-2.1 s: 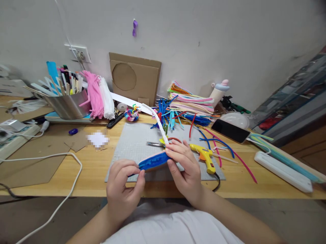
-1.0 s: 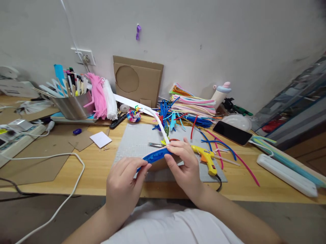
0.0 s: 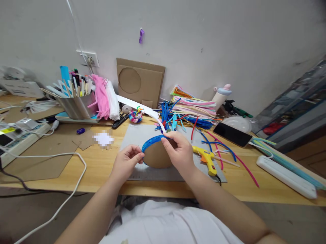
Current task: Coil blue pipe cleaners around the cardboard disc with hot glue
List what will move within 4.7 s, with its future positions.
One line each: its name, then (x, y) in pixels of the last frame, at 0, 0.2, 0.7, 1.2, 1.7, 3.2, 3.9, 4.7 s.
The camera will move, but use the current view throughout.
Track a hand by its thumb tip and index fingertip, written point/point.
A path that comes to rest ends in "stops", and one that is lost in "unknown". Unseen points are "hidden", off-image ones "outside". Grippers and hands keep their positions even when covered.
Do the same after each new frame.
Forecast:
cardboard disc with blue pipe cleaner rim and white stem: (157, 151) (157, 151) (160, 154) (164, 153) (164, 153) (171, 162) (176, 161) (172, 163)
left hand: (146, 153)/(140, 154) (147, 155)/(141, 152) (148, 161)/(147, 155) (152, 161)/(152, 154) (151, 160)/(149, 146) (161, 170)/(167, 165) (168, 169)/(172, 161) (165, 172)/(167, 162)
right hand: (163, 139)/(162, 137) (163, 138)/(161, 136) (169, 142)/(168, 140) (175, 140)/(174, 138) (177, 141)/(176, 139) (188, 158)/(181, 154) (191, 165)/(186, 151) (201, 157)/(210, 164)

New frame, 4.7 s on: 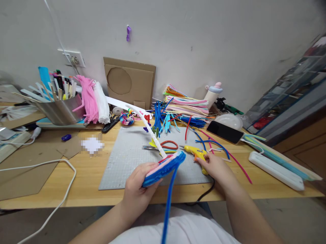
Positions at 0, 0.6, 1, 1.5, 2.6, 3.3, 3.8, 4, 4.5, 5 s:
cardboard disc with blue pipe cleaner rim and white stem: (164, 169) (143, 170) (143, 161) (144, 161) (146, 160) (145, 160) (145, 160) (145, 160) (144, 161) (142, 161)
yellow hot glue gun: (200, 155) (210, 148) (218, 153) (200, 151) (185, 181) (185, 179) (186, 185) (183, 183) (184, 179) (186, 176)
left hand: (157, 179)/(159, 168) (133, 177)/(142, 168) (140, 167)/(141, 155) (141, 164)/(142, 154) (144, 165)/(143, 154) (143, 167)/(141, 155) (143, 166)/(141, 155) (142, 166)/(141, 155) (142, 166)/(140, 155) (140, 166)/(138, 156)
right hand: (195, 158)/(204, 164) (212, 152)/(208, 156) (214, 166)/(206, 162) (189, 160)/(184, 159) (176, 183)/(178, 188) (177, 181)/(183, 189) (176, 187)/(179, 187) (173, 185)/(177, 188) (177, 180)/(183, 189) (179, 177)/(185, 186)

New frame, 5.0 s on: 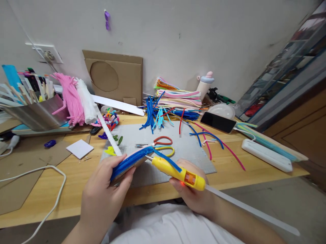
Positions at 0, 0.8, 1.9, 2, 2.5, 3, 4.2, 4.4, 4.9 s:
yellow hot glue gun: (179, 174) (178, 176) (179, 171) (179, 172) (181, 173) (180, 172) (178, 170) (176, 171) (196, 145)
left hand: (130, 169)/(127, 158) (128, 171)/(123, 159) (127, 171)/(122, 160) (127, 170)/(122, 160) (128, 169)/(122, 160) (128, 168)/(121, 159) stops
right hand: (171, 176)/(179, 185) (169, 182)/(171, 180) (171, 175)/(179, 184) (171, 175)/(179, 184) (172, 177)/(175, 177) (170, 176)/(175, 181) (170, 172)/(176, 177) (170, 175)/(173, 176) (199, 147)/(194, 145)

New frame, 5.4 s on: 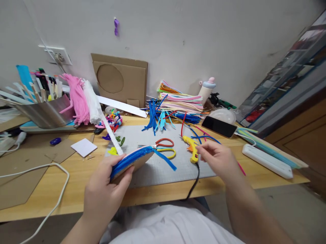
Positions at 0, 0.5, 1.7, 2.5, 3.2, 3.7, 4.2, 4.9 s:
cardboard disc with blue pipe cleaner rim and white stem: (132, 162) (132, 163) (139, 168) (139, 169) (142, 165) (143, 166) (141, 167) (139, 168)
left hand: (129, 167)/(126, 157) (127, 168)/(124, 158) (132, 186)/(129, 172) (119, 181)/(121, 187) (125, 171)/(125, 175) (125, 174)/(125, 178) (121, 175)/(124, 179) (122, 175)/(120, 181)
right hand: (195, 148)/(197, 152) (155, 148)/(149, 144) (158, 159)/(151, 155) (159, 159)/(153, 156) (163, 160)/(153, 155) (153, 164)/(148, 159) stops

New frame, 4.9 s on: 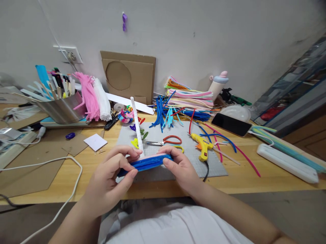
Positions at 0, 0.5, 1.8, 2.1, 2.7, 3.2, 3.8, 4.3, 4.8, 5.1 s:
cardboard disc with blue pipe cleaner rim and white stem: (148, 163) (148, 162) (148, 160) (147, 160) (147, 160) (147, 160) (143, 160) stops
left hand: (132, 169)/(131, 174) (133, 167)/(131, 172) (130, 162)/(128, 157) (130, 161)/(129, 156) (132, 160)/(130, 156) (131, 160)/(129, 155) (135, 162)/(134, 157) (140, 158)/(141, 152) (141, 156)/(143, 152) (134, 166)/(142, 159)
right hand: (163, 159)/(159, 155) (164, 158)/(160, 155) (191, 137)/(184, 140) (194, 142)/(195, 160) (190, 149)/(186, 156) (194, 144)/(192, 157) (161, 172)/(147, 167) (158, 161)/(141, 167) (159, 163)/(143, 170) (159, 164)/(144, 169)

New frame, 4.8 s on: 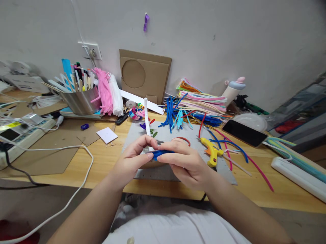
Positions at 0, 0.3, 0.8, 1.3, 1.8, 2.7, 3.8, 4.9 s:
cardboard disc with blue pipe cleaner rim and white stem: (157, 157) (155, 157) (156, 158) (162, 153) (164, 158) (166, 157) (163, 152) (165, 152)
left hand: (155, 152)/(156, 148) (148, 160)/(156, 155) (152, 171)/(164, 164) (148, 163)/(159, 159) (148, 168)/(157, 166) (150, 166)/(159, 166) (146, 158)/(153, 155) (144, 155)/(150, 152)
right hand: (173, 161)/(157, 164) (173, 161)/(158, 164) (175, 162)/(161, 166) (180, 163)/(169, 147) (171, 156)/(165, 152) (180, 145)/(168, 152) (185, 171)/(184, 151) (196, 160)/(198, 147)

